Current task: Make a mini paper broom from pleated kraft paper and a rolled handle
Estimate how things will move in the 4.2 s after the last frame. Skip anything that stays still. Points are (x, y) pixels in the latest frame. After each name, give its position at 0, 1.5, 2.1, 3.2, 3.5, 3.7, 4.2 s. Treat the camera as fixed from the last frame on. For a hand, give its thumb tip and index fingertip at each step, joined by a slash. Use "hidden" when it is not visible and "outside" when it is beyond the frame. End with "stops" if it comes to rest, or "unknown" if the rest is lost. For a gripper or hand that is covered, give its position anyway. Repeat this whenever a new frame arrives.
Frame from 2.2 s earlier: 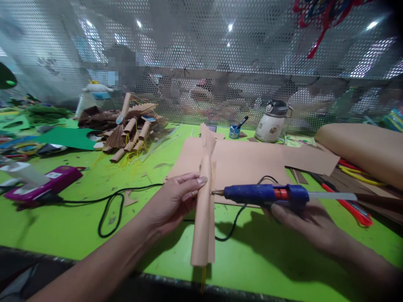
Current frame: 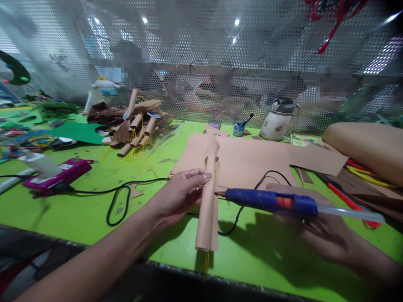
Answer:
blue hot glue gun: hidden (269, 206) (270, 210) (268, 196) (270, 204) (272, 210) (263, 184)

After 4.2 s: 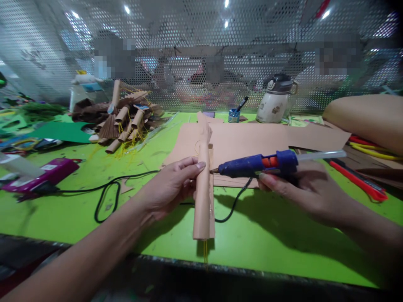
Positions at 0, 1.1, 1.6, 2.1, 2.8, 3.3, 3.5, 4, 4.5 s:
blue hot glue gun: (258, 165) (265, 190) (261, 176) (261, 175) (266, 189) (269, 186) (270, 189) (265, 185) (262, 185)
mini kraft paper broom: (203, 172) (199, 169) (199, 170) (198, 166) (195, 163) stops
left hand: (209, 166)/(206, 168) (201, 164)/(204, 165) (201, 164)/(209, 163) (199, 162)/(205, 161) (196, 162)/(200, 158) (197, 161)/(202, 156) (196, 161)/(200, 155) (195, 161)/(198, 155) (195, 161)/(198, 158)
right hand: (262, 181)/(264, 191) (270, 204)/(260, 206) (267, 190)/(270, 199) (268, 190)/(269, 199) (273, 202)/(270, 205) (274, 200)/(266, 201) (276, 204)/(269, 202) (275, 200)/(270, 204) (272, 197)/(268, 204)

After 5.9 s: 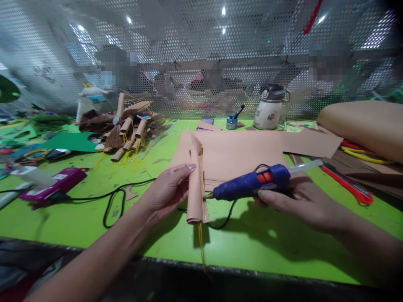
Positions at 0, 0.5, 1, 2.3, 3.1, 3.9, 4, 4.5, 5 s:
blue hot glue gun: (252, 183) (255, 189) (256, 189) (225, 138) (234, 145) stops
mini kraft paper broom: (196, 172) (196, 172) (194, 170) (184, 165) (157, 171) (183, 245) (185, 244) (199, 242) (204, 233)
left hand: (197, 171)/(199, 168) (195, 169)/(199, 167) (194, 168)/(195, 166) (191, 163)/(189, 166) (185, 212)/(182, 192) (215, 260)/(203, 230) (220, 259)/(207, 233) (240, 255)/(228, 236) (245, 261)/(241, 240)
right hand: (259, 196)/(263, 207) (262, 198)/(263, 210) (265, 198)/(263, 207) (230, 142)/(231, 136) (204, 269)/(217, 237) (258, 297)/(250, 281) (258, 292)/(246, 277) (269, 278)/(256, 256) (262, 256)/(258, 253)

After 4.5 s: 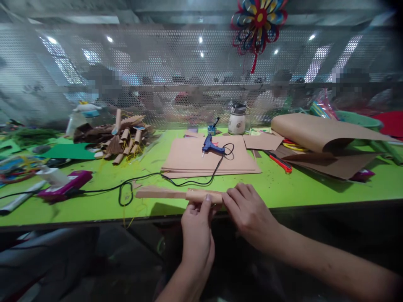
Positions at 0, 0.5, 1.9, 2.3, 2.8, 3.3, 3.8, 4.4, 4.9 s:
mini kraft paper broom: (191, 195) (193, 192) (203, 199) (203, 197) stops
left hand: (212, 194)/(207, 192) (214, 195)/(214, 190) (211, 202)/(217, 200) (208, 200)/(216, 195) (204, 199)/(217, 190) (205, 199)/(216, 190) (205, 199)/(216, 191) (209, 198)/(217, 193) (212, 197)/(214, 196)
right hand: (228, 206)/(223, 200) (227, 200)/(226, 203) (234, 197)/(231, 200) (231, 190)/(234, 196) (229, 189)/(231, 194) (246, 203)/(236, 188) (241, 211)/(235, 188) (238, 207)/(234, 191) (237, 204)/(235, 190)

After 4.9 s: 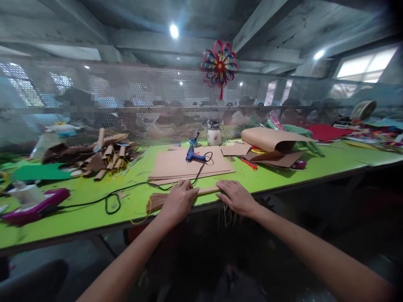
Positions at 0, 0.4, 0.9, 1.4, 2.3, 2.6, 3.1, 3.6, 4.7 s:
mini kraft paper broom: (191, 195) (191, 194) (191, 195) (189, 194) (190, 192) (190, 189) (191, 182) (191, 187) (187, 183)
left hand: (196, 193)/(199, 194) (196, 193)/(200, 193) (197, 192)/(200, 193) (197, 193)/(199, 195) (196, 193)/(197, 195) (195, 188)/(199, 189) (194, 183)/(200, 176) (197, 185)/(202, 183) (189, 177)/(189, 178)
right hand: (217, 196)/(215, 186) (217, 195)/(215, 187) (216, 194)/(215, 186) (216, 194)/(217, 189) (214, 189)/(215, 190) (214, 185)/(215, 188) (213, 180)/(219, 185) (217, 178)/(221, 185) (216, 189)/(213, 188)

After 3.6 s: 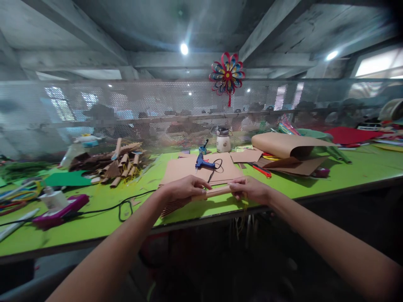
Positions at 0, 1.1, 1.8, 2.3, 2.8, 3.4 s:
mini kraft paper broom: (201, 195) (198, 191) (206, 201) (206, 209) (205, 218) (208, 219)
left hand: (207, 194)/(213, 192) (200, 185)/(200, 186) (214, 195)/(214, 194) (209, 201)/(212, 203) (208, 199)/(211, 208) (205, 206)/(209, 204)
right hand: (229, 186)/(233, 194) (228, 199)/(225, 197) (212, 209)/(214, 226) (213, 225)/(215, 242) (216, 232)/(215, 264) (222, 234)/(214, 258)

